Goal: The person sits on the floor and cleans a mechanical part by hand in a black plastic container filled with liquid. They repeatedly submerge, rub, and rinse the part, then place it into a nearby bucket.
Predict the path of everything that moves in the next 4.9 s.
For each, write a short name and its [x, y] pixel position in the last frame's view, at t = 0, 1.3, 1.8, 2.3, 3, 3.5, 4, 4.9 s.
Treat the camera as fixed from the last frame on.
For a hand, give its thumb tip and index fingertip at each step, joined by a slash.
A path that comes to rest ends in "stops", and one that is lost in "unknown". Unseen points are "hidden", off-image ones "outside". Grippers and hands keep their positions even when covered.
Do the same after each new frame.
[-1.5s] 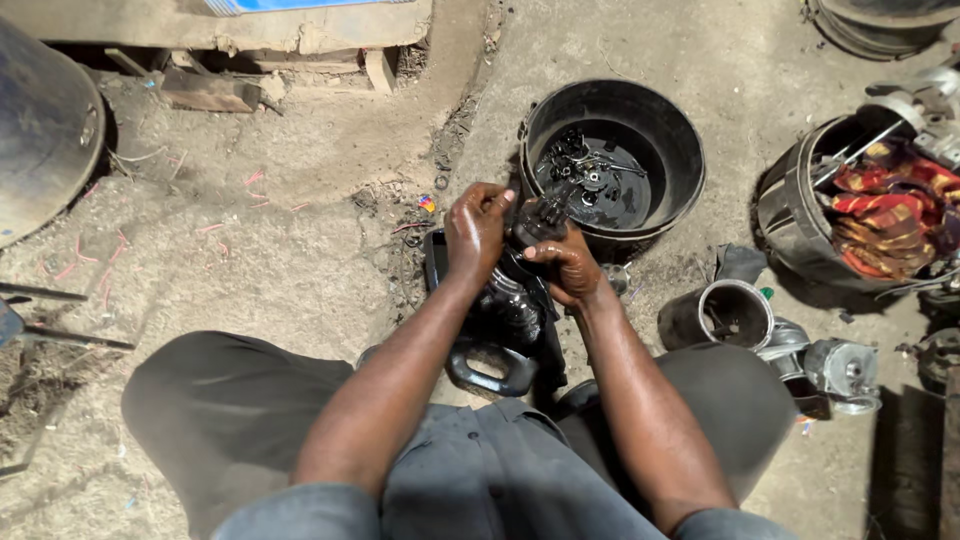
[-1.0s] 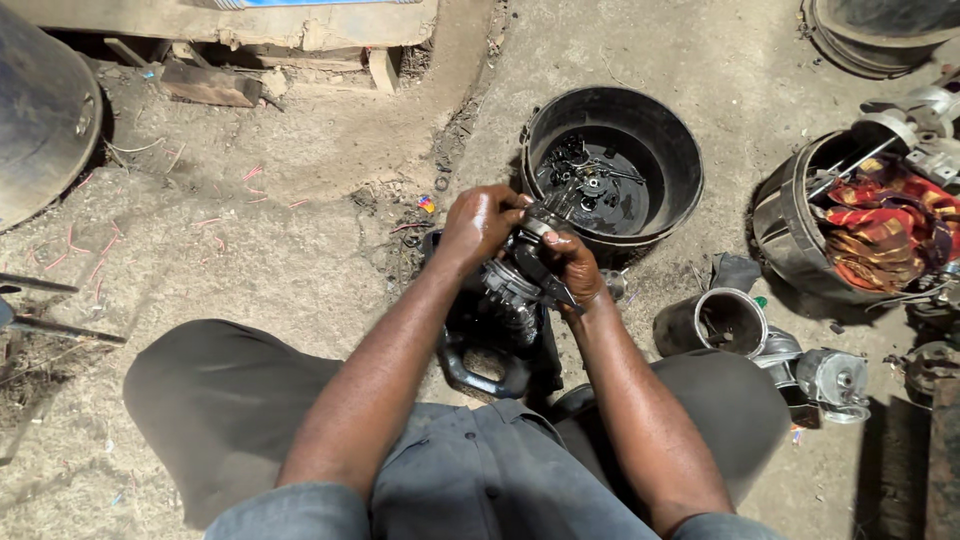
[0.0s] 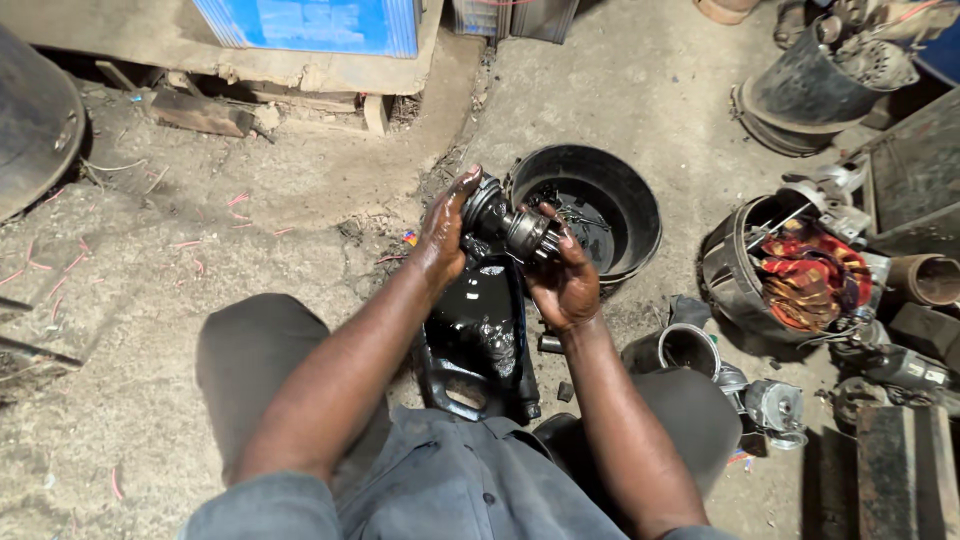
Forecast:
left hand: [474, 170]/[488, 170] [465, 164]/[467, 172] [472, 163]/[476, 167] [478, 166]/[476, 166] [475, 163]/[485, 164] [459, 158]/[473, 159] [464, 160]/[469, 163] [471, 161]/[476, 165]
right hand: [567, 242]/[544, 207] [515, 222]/[526, 219] [533, 209]/[543, 203] [530, 222]/[537, 213] [523, 250]/[527, 213] [524, 242]/[543, 219] [558, 183]/[554, 195] [547, 209]/[532, 218]

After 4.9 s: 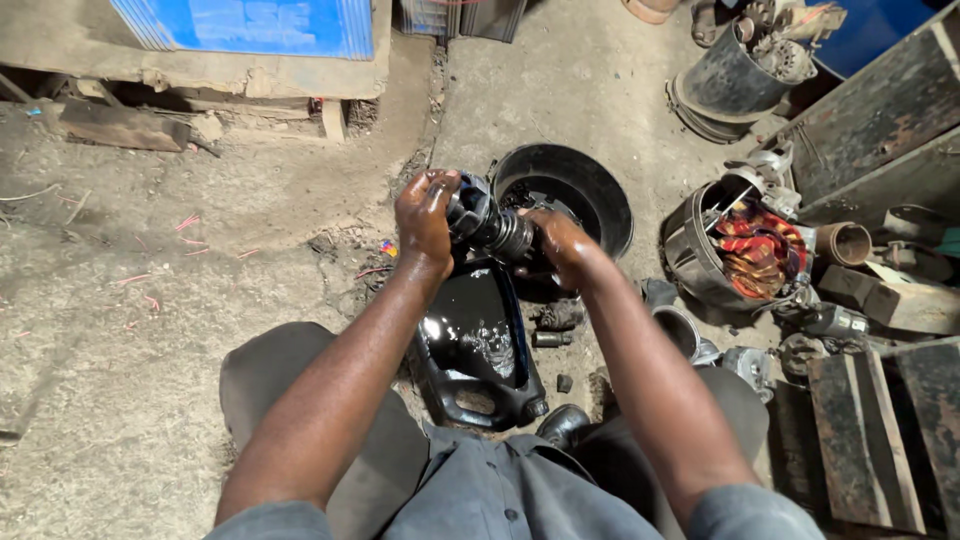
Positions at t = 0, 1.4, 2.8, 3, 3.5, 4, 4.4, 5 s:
metal starter drive gear assembly: [492, 226] [492, 228] [484, 224] [492, 238] [476, 226] [475, 224] stops
left hand: [452, 173]/[456, 177] [453, 176]/[461, 163] [442, 181]/[448, 187] [451, 180]/[454, 176] [433, 179]/[443, 184] [427, 178]/[427, 175] [415, 163]/[434, 178] [422, 179]/[432, 178]
right hand: [522, 215]/[506, 225] [524, 203]/[519, 208] [522, 215]/[530, 252] [516, 204]/[501, 220] [514, 224]/[513, 201] [504, 213]/[510, 210] [497, 221]/[508, 190] [487, 236]/[489, 186]

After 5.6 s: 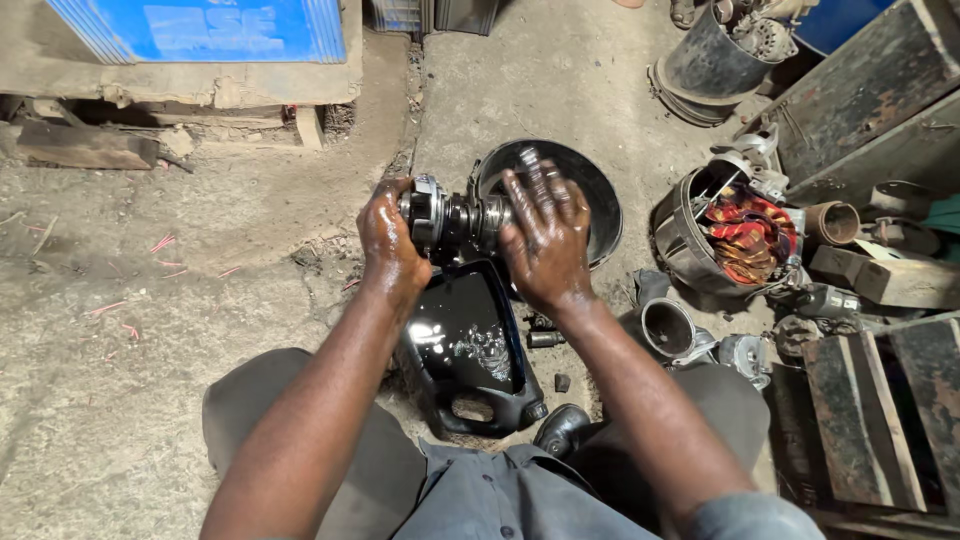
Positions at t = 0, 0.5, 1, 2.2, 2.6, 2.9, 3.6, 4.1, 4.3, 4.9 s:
left hand: [401, 187]/[410, 187] [401, 186]/[408, 186] [429, 188]/[439, 190] [410, 186]/[420, 181] [399, 189]/[412, 186] [409, 182]/[418, 180] [400, 184]/[415, 183] [402, 172]/[429, 172] [410, 181]/[419, 183] [403, 179]/[413, 175]
right hand: [507, 222]/[512, 174] [512, 205]/[510, 185] [488, 213]/[478, 219] [520, 221]/[523, 261] [503, 239]/[510, 196] [505, 209]/[488, 228] [527, 218]/[532, 215] [531, 207]/[536, 217] [517, 232]/[524, 226] [518, 220]/[523, 233]

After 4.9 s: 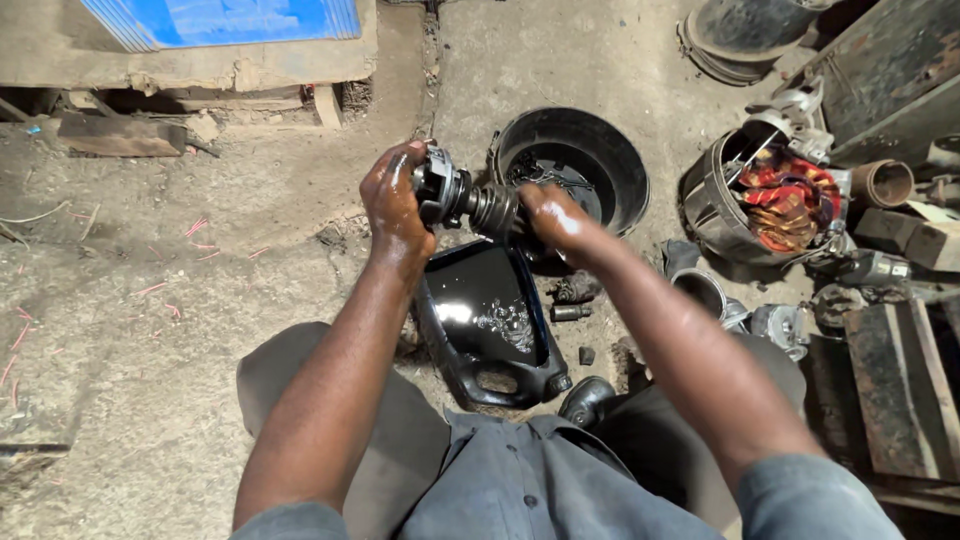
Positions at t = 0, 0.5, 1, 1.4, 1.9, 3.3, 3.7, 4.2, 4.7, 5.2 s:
metal starter drive gear assembly: [473, 199] [462, 188] [461, 192] [461, 167] [458, 189] [451, 187] [456, 187] [476, 191] [464, 198] [466, 196]
left hand: [412, 149]/[423, 146] [385, 150]/[401, 148] [378, 141]/[392, 138] [376, 130]/[385, 98] [378, 134]/[396, 122] [379, 147]/[397, 143] [388, 141]/[398, 140] [417, 142]/[424, 118] [406, 151]/[419, 151] [422, 147]/[426, 141]
right hand: [531, 191]/[537, 205] [527, 208]/[530, 185] [529, 214]/[531, 202] [548, 177]/[540, 178] [533, 172]/[521, 190] [498, 202]/[499, 169] [515, 195]/[514, 166] [517, 177]/[500, 195] [514, 184]/[514, 189] [515, 189]/[513, 186]

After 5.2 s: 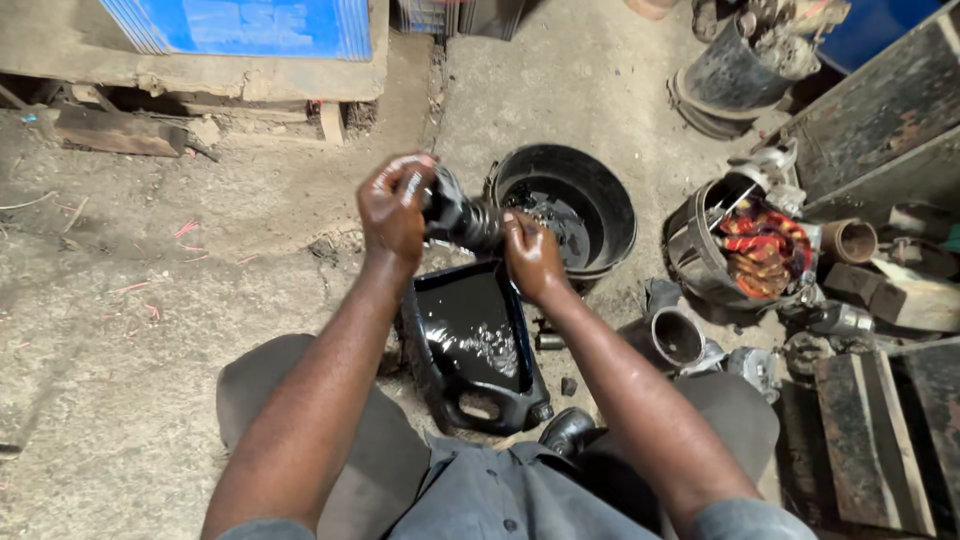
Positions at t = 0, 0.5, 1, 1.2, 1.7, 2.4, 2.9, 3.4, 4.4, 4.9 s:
metal starter drive gear assembly: [465, 218] [474, 211] [474, 215] [483, 211] [482, 198] [462, 202] [464, 229] [478, 273] [478, 324] [475, 324]
left hand: [427, 168]/[430, 162] [417, 160]/[433, 160] [427, 161]/[435, 159] [435, 151]/[444, 157] [421, 154]/[424, 161] [404, 162]/[409, 166] [417, 178]/[420, 186] [423, 248]/[428, 251] [454, 382]/[447, 365] [432, 361]/[430, 338]
right hand: [513, 213]/[510, 209] [536, 216]/[535, 200] [528, 218]/[529, 212] [554, 226]/[550, 204] [526, 223]/[527, 183] [512, 216]/[521, 187] [512, 277]/[514, 282] [514, 283]/[500, 240] [481, 292]/[491, 289] [462, 312]/[474, 306]

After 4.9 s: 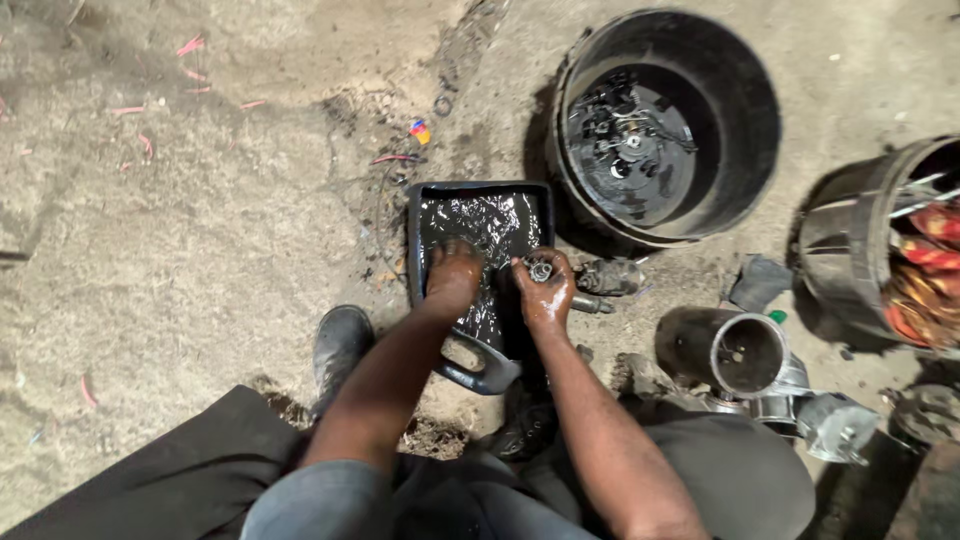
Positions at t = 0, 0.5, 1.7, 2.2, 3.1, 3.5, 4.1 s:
metal starter drive gear assembly: [525, 279] [522, 258] [496, 267] [495, 264] [505, 262] [496, 258] [484, 252]
left hand: [468, 292]/[477, 259] [446, 277]/[456, 251] [486, 258]/[496, 241] [470, 268]/[476, 249] [515, 258]/[513, 242] [481, 248]/[484, 233] [483, 236]/[490, 227]
right hand: [515, 258]/[532, 255] [502, 247]/[520, 242] [485, 275]/[505, 232] [488, 269]/[518, 234] [480, 263]/[492, 231] [484, 263]/[494, 224] [468, 266]/[494, 225]

